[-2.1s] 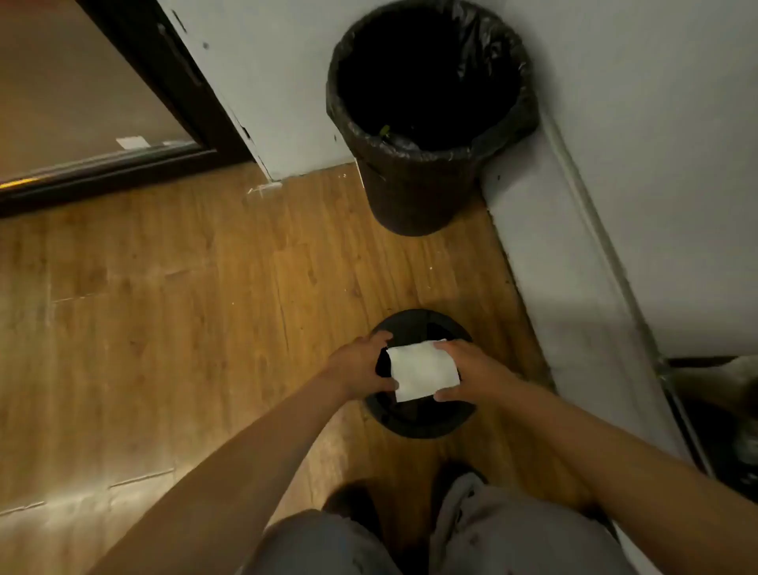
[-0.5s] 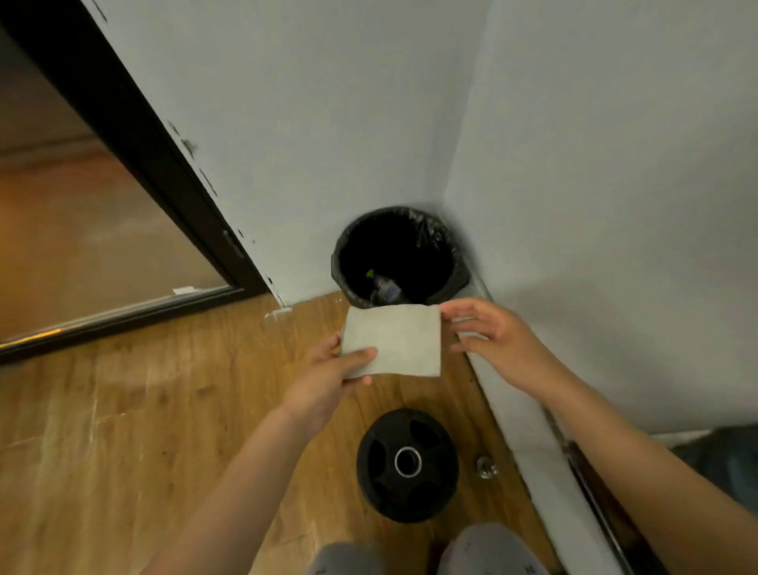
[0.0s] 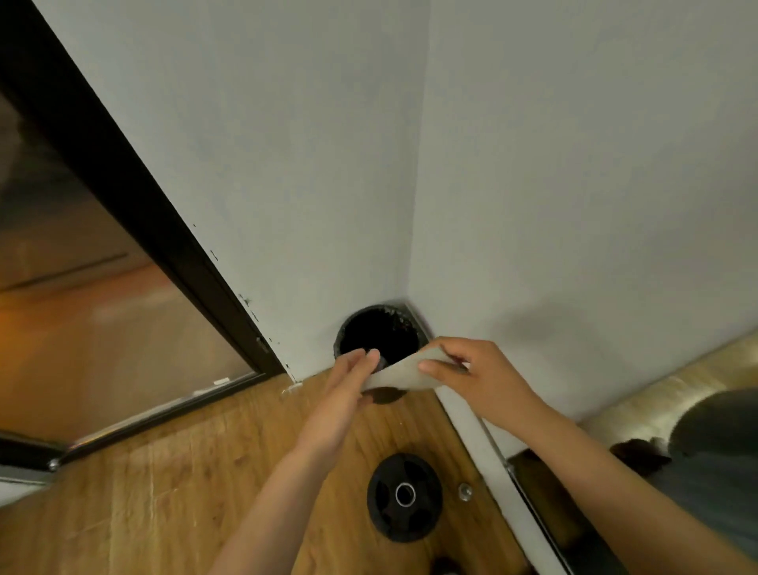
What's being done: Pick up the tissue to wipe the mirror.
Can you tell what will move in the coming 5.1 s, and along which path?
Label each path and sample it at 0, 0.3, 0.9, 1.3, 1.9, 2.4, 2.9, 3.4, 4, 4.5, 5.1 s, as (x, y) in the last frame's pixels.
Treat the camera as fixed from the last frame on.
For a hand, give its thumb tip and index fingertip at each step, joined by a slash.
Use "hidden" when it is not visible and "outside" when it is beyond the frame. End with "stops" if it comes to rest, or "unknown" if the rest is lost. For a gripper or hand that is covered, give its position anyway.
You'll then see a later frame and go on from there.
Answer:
white folded tissue: (405, 372) (435, 392) hidden hidden hidden hidden hidden hidden hidden hidden hidden
left hand: (380, 350)/(380, 352) (422, 369)/(420, 340) unknown
right hand: (418, 365)/(421, 375) (433, 342)/(448, 372) unknown

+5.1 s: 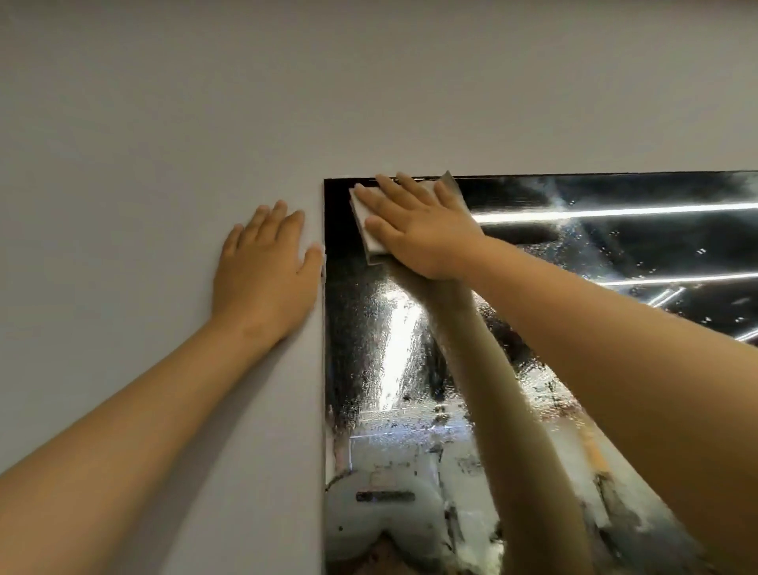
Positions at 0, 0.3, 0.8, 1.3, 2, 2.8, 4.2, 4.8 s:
white folded tissue: (409, 218) (526, 203) (563, 212) (629, 349) (534, 277) (490, 261) (356, 347) (490, 365)
left hand: (308, 239)/(294, 203) (318, 255)/(311, 218) (318, 252)/(310, 228) (319, 334)/(313, 287) (315, 359)/(309, 305) (284, 464)/(284, 370) (269, 479)/(284, 381) (279, 490)/(288, 385)
right hand: (370, 215)/(358, 180) (489, 195)/(477, 162) (531, 208)/(513, 174) (595, 378)/(557, 314) (491, 289)/(473, 236) (443, 270)/(442, 222) (303, 370)/(300, 307) (435, 373)/(440, 306)

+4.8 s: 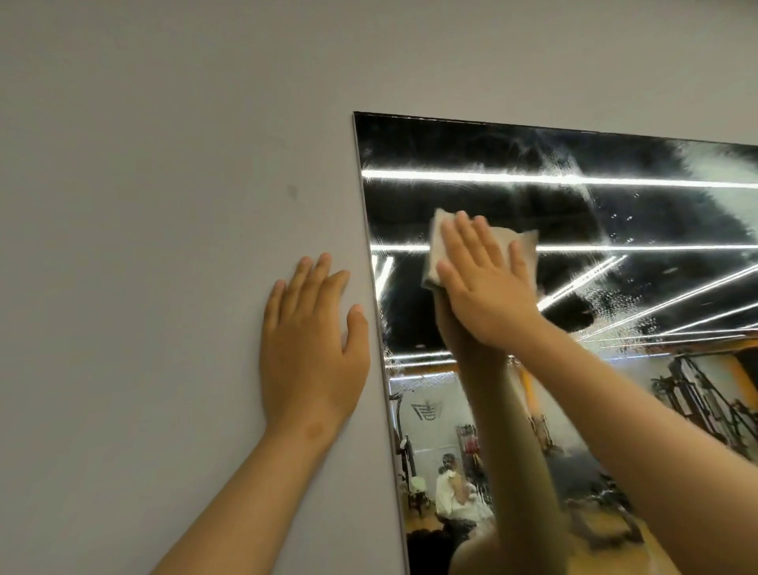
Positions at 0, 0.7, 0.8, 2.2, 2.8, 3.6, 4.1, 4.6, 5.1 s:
white folded tissue: (481, 255) (539, 314) (583, 292) (584, 416) (522, 367) (490, 446) (419, 322) (442, 403) (557, 258)
left hand: (355, 305)/(341, 259) (383, 353)/(349, 299) (384, 362)/(354, 308) (378, 382)/(354, 324) (364, 517)/(348, 431) (357, 517)/(347, 433) (357, 516)/(347, 438) stops
right hand: (442, 260)/(447, 215) (510, 331)/(493, 279) (551, 302)/(541, 256) (543, 441)/(528, 372) (488, 395)/(469, 336) (465, 496)/(433, 422) (376, 345)/(371, 290) (416, 456)/(388, 391) (524, 270)/(516, 228)

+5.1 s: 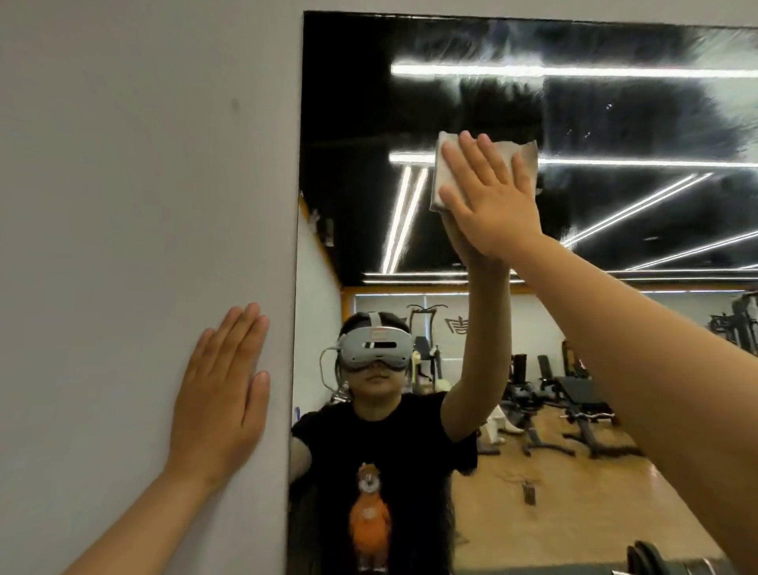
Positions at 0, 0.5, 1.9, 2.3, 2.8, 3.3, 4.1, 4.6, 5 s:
white folded tissue: (484, 175) (535, 373) outside outside (566, 481) (406, 539) outside outside outside
left hand: (263, 368)/(261, 315) (260, 386)/(255, 329) outside outside outside outside outside outside outside
right hand: (447, 187)/(451, 143) (492, 387)/(500, 330) outside outside (518, 476)/(532, 421) (355, 559)/(350, 498) outside/(460, 538) outside outside

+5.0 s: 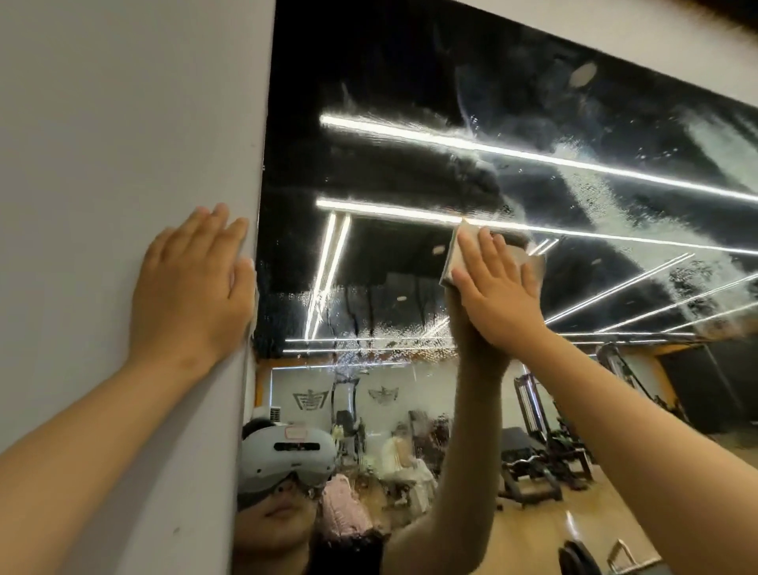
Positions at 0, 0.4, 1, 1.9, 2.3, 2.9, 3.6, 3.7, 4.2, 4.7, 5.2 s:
white folded tissue: (491, 260) (322, 273) (322, 448) (438, 466) (484, 312) (522, 371) (560, 496) (553, 506) (312, 567) outside outside
left hand: (238, 256)/(234, 217) (192, 373)/(179, 303) (200, 380)/(181, 314) (216, 518)/(214, 426) (220, 522)/(217, 427) (217, 528)/(215, 429) outside/(200, 538) outside/(194, 544) outside/(171, 551) outside/(166, 552) outside/(177, 561)
right hand: (456, 268)/(466, 229) (271, 291)/(272, 234) (297, 508)/(256, 447) (418, 517)/(379, 453) (452, 329)/(443, 282) (491, 391)/(478, 337) (531, 524)/(520, 450) (520, 533)/(517, 455) outside/(255, 516) outside outside

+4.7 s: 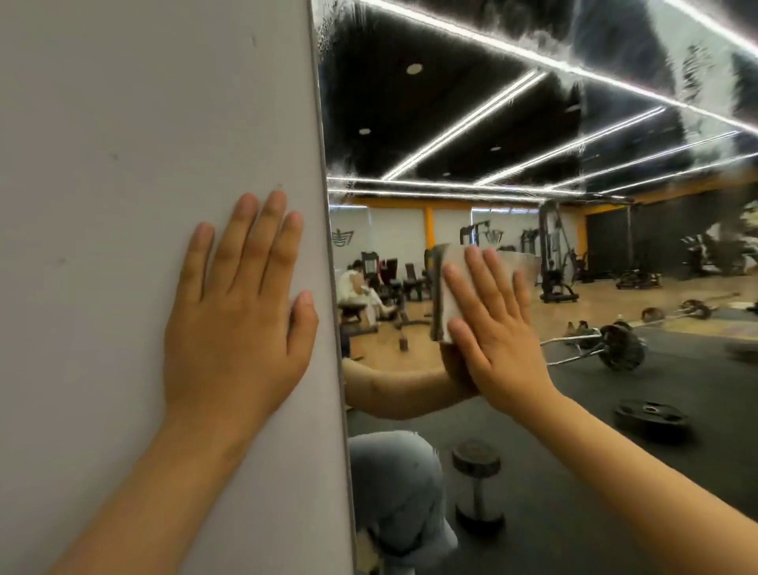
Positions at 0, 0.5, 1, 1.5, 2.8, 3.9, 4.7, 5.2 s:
white folded tissue: (484, 295) (400, 295) (536, 272) (562, 337) (471, 478) (449, 524) (423, 561) outside
left hand: (298, 285)/(280, 200) (304, 287)/(290, 209) (326, 332)/(314, 258) (324, 333)/(313, 261) (325, 451)/(321, 380) (336, 556)/(332, 481) outside/(312, 524) outside
right hand: (454, 315)/(451, 258) (350, 325)/(348, 262) (500, 286)/(501, 236) (531, 354)/(537, 305) (451, 523)/(419, 483) (424, 554)/(400, 510) outside/(377, 552) outside

